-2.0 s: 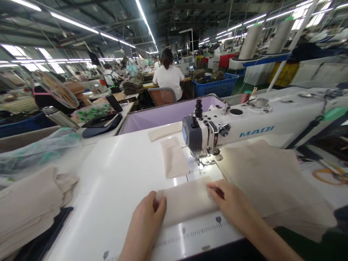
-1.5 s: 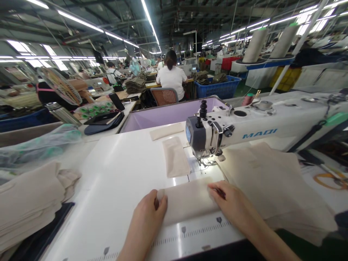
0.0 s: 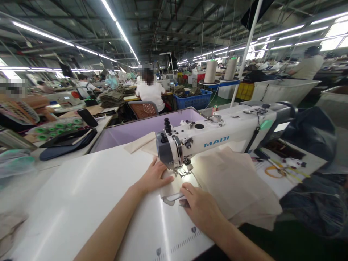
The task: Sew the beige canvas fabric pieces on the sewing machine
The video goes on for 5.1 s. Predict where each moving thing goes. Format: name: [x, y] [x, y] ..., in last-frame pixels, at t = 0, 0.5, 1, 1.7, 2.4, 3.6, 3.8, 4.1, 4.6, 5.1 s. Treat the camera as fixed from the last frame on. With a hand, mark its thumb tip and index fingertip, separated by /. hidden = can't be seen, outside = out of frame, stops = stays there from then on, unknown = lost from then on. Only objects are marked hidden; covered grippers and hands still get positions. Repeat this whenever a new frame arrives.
beige canvas fabric piece: [172, 180] [172, 180] [170, 176] [165, 169] [160, 167] [154, 191] [154, 187] [152, 181] [148, 182] [167, 203]
small metal thread snips: [184, 202] [183, 201] [184, 201] [182, 190] [185, 196] [184, 193] [183, 190] [184, 191] [186, 193] [193, 196]
left hand: [174, 177]/[175, 167] [173, 176]/[175, 167] [176, 194]/[183, 190] [172, 187]/[180, 180] [172, 185]/[175, 178] [177, 201]/[183, 189] [175, 196]/[180, 185] [174, 187]/[178, 177] [170, 177]/[177, 175] [151, 192]/[146, 197]
right hand: [185, 202]/[181, 197] [186, 198]/[183, 198] [187, 199]/[182, 196] [185, 189]/[178, 184] [186, 194]/[181, 191] [188, 190]/[185, 191] [187, 186]/[182, 186] [189, 188]/[185, 189] [190, 194]/[185, 192] [189, 199]/[184, 191]

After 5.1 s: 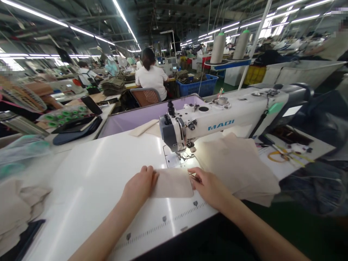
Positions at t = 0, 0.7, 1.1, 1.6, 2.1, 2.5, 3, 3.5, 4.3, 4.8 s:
beige canvas fabric piece: [171, 183] [160, 191] [158, 178] [158, 176] [158, 174] [161, 172] [158, 164] [154, 156] [184, 196] [185, 194]
small metal thread snips: [195, 177] [190, 179] [186, 174] [185, 173] [185, 173] [188, 181] [184, 171] [183, 167] [188, 179] [189, 180]
left hand: [156, 173]/[151, 177] [182, 185]/[188, 174] [180, 174]/[183, 163] [179, 172]/[185, 163] [180, 171]/[185, 162] [180, 187]/[189, 176] [177, 173]/[184, 168] [175, 164]/[181, 160] [179, 180]/[186, 177] [185, 187]/[188, 182]
right hand: [191, 179]/[187, 173] [191, 179]/[187, 180] [187, 171]/[184, 172] [187, 171]/[184, 172] [187, 170]/[183, 172] [192, 178]/[187, 180] [187, 169]/[183, 171] [187, 167]/[182, 170] [192, 180]/[185, 179] [191, 178]/[186, 179]

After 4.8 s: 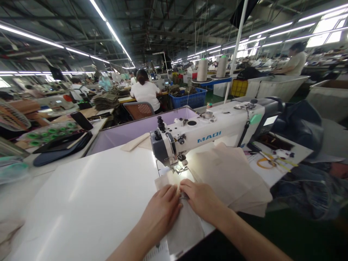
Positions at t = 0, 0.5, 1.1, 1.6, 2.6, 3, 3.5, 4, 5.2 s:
beige canvas fabric piece: [179, 212] [173, 197] [170, 191] [136, 168] stops
beige canvas fabric piece: hidden [232, 176] [227, 176] [215, 188] [164, 198] [163, 199] [164, 198] [160, 201] [168, 188]
small metal thread snips: [184, 195] [200, 181] [222, 181] [208, 205] [193, 184] [189, 192] [188, 191] [187, 191] [186, 201]
left hand: [180, 204]/[183, 197] [174, 190]/[177, 184] [180, 204]/[182, 187] [173, 192]/[179, 177] [146, 200]/[143, 209] [145, 204]/[143, 211] [144, 205]/[143, 210] [142, 202]/[136, 214] [164, 188]/[162, 175]
right hand: [186, 193]/[181, 194] [200, 181]/[193, 178] [214, 178]/[218, 186] [197, 201]/[204, 211] [184, 187]/[188, 171] [185, 194]/[181, 195] [182, 190]/[183, 197] [184, 192]/[183, 196] [188, 200]/[186, 200]

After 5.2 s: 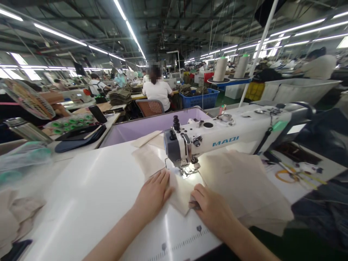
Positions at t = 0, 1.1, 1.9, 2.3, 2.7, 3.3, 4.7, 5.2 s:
beige canvas fabric piece: [177, 188] [177, 181] [175, 175] [171, 168] [169, 165] [167, 163] [157, 184] [155, 177]
small metal thread snips: [194, 204] [188, 201] [189, 199] [188, 190] [190, 194] [190, 194] [188, 188] [190, 190]
left hand: [172, 187]/[170, 174] [178, 175]/[179, 164] [182, 198]/[191, 190] [178, 186]/[186, 179] [176, 183]/[182, 175] [176, 182]/[181, 173] [181, 189]/[187, 182] [180, 182]/[184, 174]
right hand: [196, 203]/[193, 203] [190, 200]/[187, 198] [192, 199]/[186, 193] [190, 189]/[184, 186] [192, 195]/[187, 191] [192, 194]/[187, 191] [191, 189]/[186, 188] [192, 191]/[188, 191]

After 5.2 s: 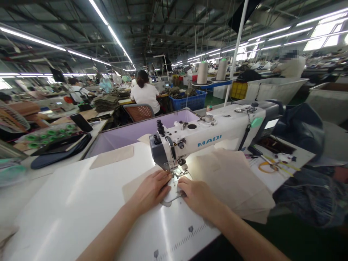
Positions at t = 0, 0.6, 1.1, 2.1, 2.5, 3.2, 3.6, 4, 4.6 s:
beige canvas fabric piece: [145, 184] [165, 212] [166, 206] [150, 200] [149, 199] [151, 195] [148, 188] [145, 179] [178, 220]
small metal thread snips: [181, 193] [190, 196] [190, 197] [182, 198] [181, 197] [183, 204] [179, 192] [178, 188] [185, 205]
left hand: [170, 186]/[175, 178] [154, 187]/[150, 190] [147, 196]/[141, 203] [168, 193]/[176, 181] [169, 195]/[176, 182] [171, 212]/[182, 200] [170, 200]/[179, 191] [167, 185]/[174, 179] [172, 200]/[180, 197]
right hand: [183, 194]/[180, 194] [187, 197]/[182, 192] [185, 205]/[182, 188] [184, 197]/[179, 197] [185, 196]/[178, 196] [186, 200]/[180, 199] [182, 190]/[177, 191] [182, 188]/[177, 191] [189, 205]/[182, 204]

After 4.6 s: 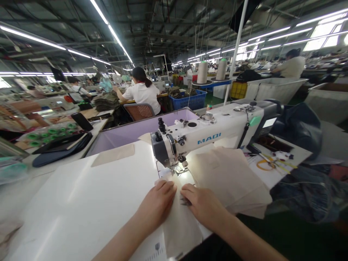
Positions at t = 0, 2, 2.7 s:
beige canvas fabric piece: [178, 214] [143, 168] [145, 166]
beige canvas fabric piece: [231, 180] [219, 177] [173, 218]
small metal thread snips: [185, 201] [217, 179] hidden
left hand: [173, 196]/[180, 193] [166, 189]/[167, 177] [149, 233]/[167, 216]
right hand: [189, 201]/[182, 200] [208, 175]/[212, 183] [204, 255]/[182, 221]

